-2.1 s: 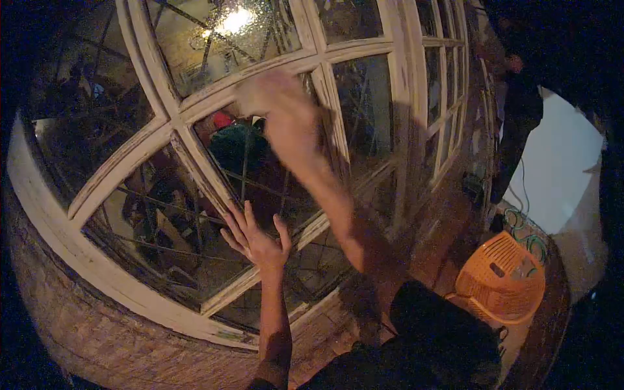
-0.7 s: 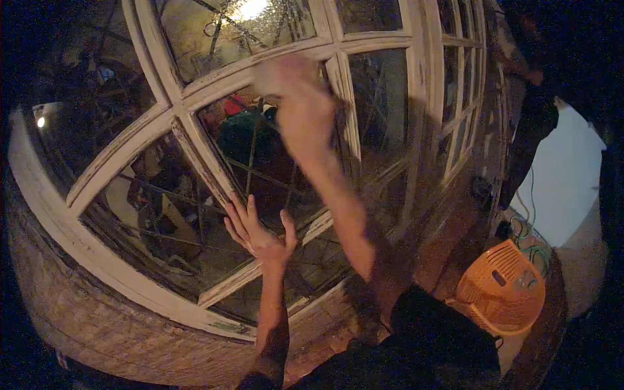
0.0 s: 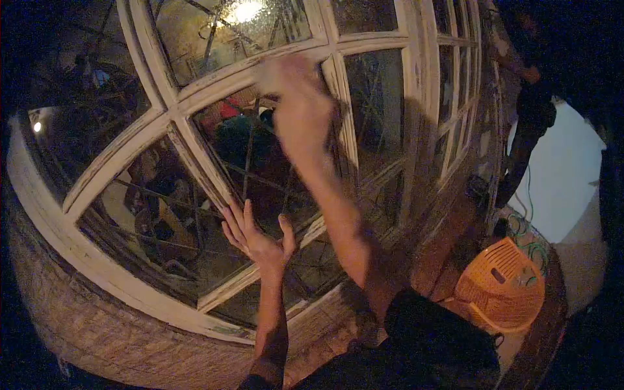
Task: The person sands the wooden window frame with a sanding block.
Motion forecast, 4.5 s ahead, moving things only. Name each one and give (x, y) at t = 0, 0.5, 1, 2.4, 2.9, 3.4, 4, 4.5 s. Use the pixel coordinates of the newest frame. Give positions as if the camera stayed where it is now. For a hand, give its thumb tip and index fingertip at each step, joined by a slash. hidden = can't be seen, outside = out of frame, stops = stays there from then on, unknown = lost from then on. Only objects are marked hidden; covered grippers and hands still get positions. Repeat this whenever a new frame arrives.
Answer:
folded brown sandpaper: (274, 75) (229, 112) (284, 70) (289, 68) (226, 96) (191, 126) (268, 77) (263, 84)
left hand: (278, 216)/(244, 201) (279, 216)/(247, 201) (277, 219)/(244, 203) (282, 227)/(237, 213) stops
right hand: (285, 93)/(274, 73) (262, 106)/(245, 89) (291, 91)/(278, 69) (282, 88)/(269, 79) (247, 100)/(242, 75) (229, 115)/(218, 109) (273, 85)/(267, 69) (281, 93)/(265, 78)

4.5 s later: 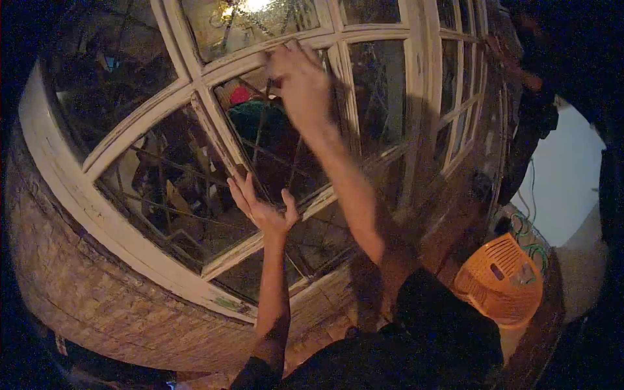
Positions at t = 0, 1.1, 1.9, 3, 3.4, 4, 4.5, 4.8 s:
folded brown sandpaper: (276, 63) (340, 48) (365, 40) (405, 38) (397, 37) (387, 38) (389, 38) (362, 46)
left hand: (283, 189)/(247, 173) (283, 188)/(248, 173) (281, 186)/(249, 173) (286, 177)/(255, 170) stops
right hand: (292, 71)/(278, 58) (328, 58)/(321, 52) (373, 51)/(370, 34) (403, 50)/(395, 41) (398, 47)/(393, 35) (396, 47)/(393, 36) (391, 48)/(385, 36) (375, 55)/(368, 41)

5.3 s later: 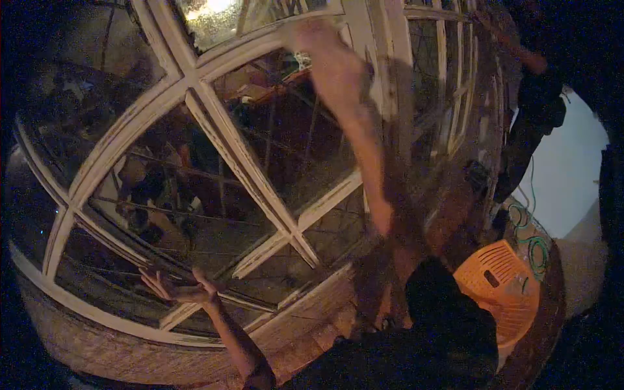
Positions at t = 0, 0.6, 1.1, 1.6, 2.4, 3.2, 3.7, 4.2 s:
folded brown sandpaper: (299, 36) (246, 63) (295, 36) (318, 29) (304, 33) (300, 344) (312, 360) (321, 346)
left hand: (192, 264)/(155, 271) (196, 262)/(157, 270) (194, 263)/(158, 269) (191, 265)/(157, 271) (193, 269)/(157, 275) (305, 352)/(298, 349) (310, 371)/(303, 364) (311, 350)/(308, 347)
right hand: (296, 59)/(284, 40) (280, 65)/(262, 50) (322, 46)/(309, 30) (319, 48)/(303, 32) (297, 63)/(283, 46) (304, 338)/(308, 335) (320, 357)/(321, 353) (336, 336)/(330, 333)

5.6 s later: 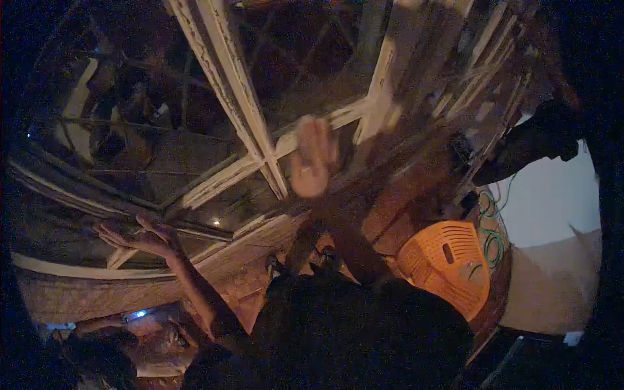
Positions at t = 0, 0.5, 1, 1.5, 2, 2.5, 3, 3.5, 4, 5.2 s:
folded brown sandpaper: (312, 132) (372, 113) (331, 135) (321, 129) (347, 123) (293, 152) (313, 173) (296, 214) (321, 219) (318, 227)
left hand: (142, 213)/(105, 223) (138, 206)/(103, 218) (139, 204)/(105, 216) (141, 206)/(109, 219) (138, 206)/(103, 220) (140, 209)/(107, 216) (214, 233)/(189, 227) (275, 228)/(275, 221) (299, 228)/(298, 221) (320, 232)/(323, 227)
right hand: (304, 148)/(313, 124) (334, 137)/(340, 121) (316, 148)/(316, 130) (304, 143)/(316, 121) (303, 147)/(312, 127) (294, 157)/(296, 140) (325, 186)/(312, 170) (309, 209)/(296, 202) (339, 209)/(325, 204) (332, 228)/(323, 218)

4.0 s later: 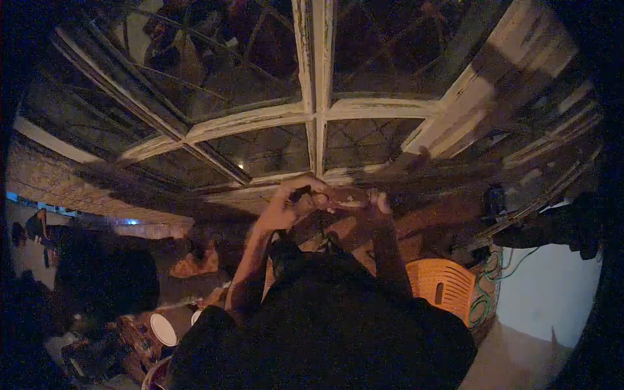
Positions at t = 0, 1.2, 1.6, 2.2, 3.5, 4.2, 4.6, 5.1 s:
folded brown sandpaper: (346, 199) (340, 206) (345, 213) (347, 213) (334, 212) (304, 212) (325, 191) (320, 136)
left hand: (322, 197)/(324, 190) (340, 212)/(344, 208) (340, 218)/(344, 209) (340, 219)/(342, 213) (326, 214)/(332, 202) (290, 217)/(290, 203) (206, 176)/(182, 154) (221, 141)/(168, 121)
right hand: (367, 198)/(354, 188) (353, 212)/(349, 199) (355, 220)/(349, 209) (355, 219)/(347, 210) (340, 221)/(333, 211) (305, 233)/(304, 222) (321, 190)/(331, 180) (312, 145)/(318, 131)

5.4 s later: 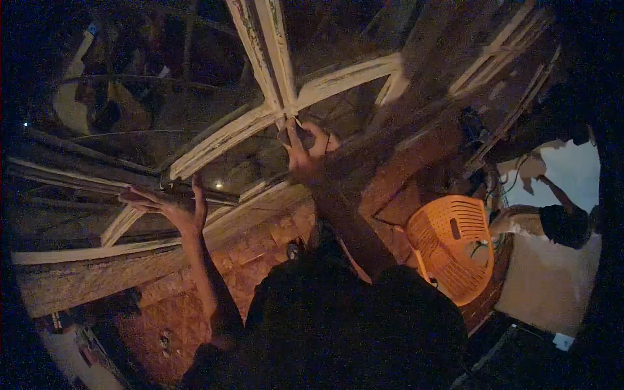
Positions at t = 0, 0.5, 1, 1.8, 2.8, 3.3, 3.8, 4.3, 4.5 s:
folded brown sandpaper: (294, 130) (297, 129) (296, 123) (296, 121) (289, 170) (220, 257) (214, 292) (198, 316) (202, 316)
left hand: (190, 177)/(144, 179) (194, 184)/(155, 181) (190, 181)/(152, 178) (197, 180)/(138, 185) (221, 215)/(186, 206) (222, 276)/(214, 273) (205, 309)/(203, 308) (190, 325)/(192, 329) (184, 333)/(187, 338)
right hand: (291, 143)/(293, 123) (290, 135)/(294, 122) (296, 131)/(302, 110) (300, 138)/(298, 119) (285, 190)/(284, 175) (233, 254)/(234, 255) (221, 290)/(219, 278) (204, 304)/(200, 296) (213, 294)/(207, 290)

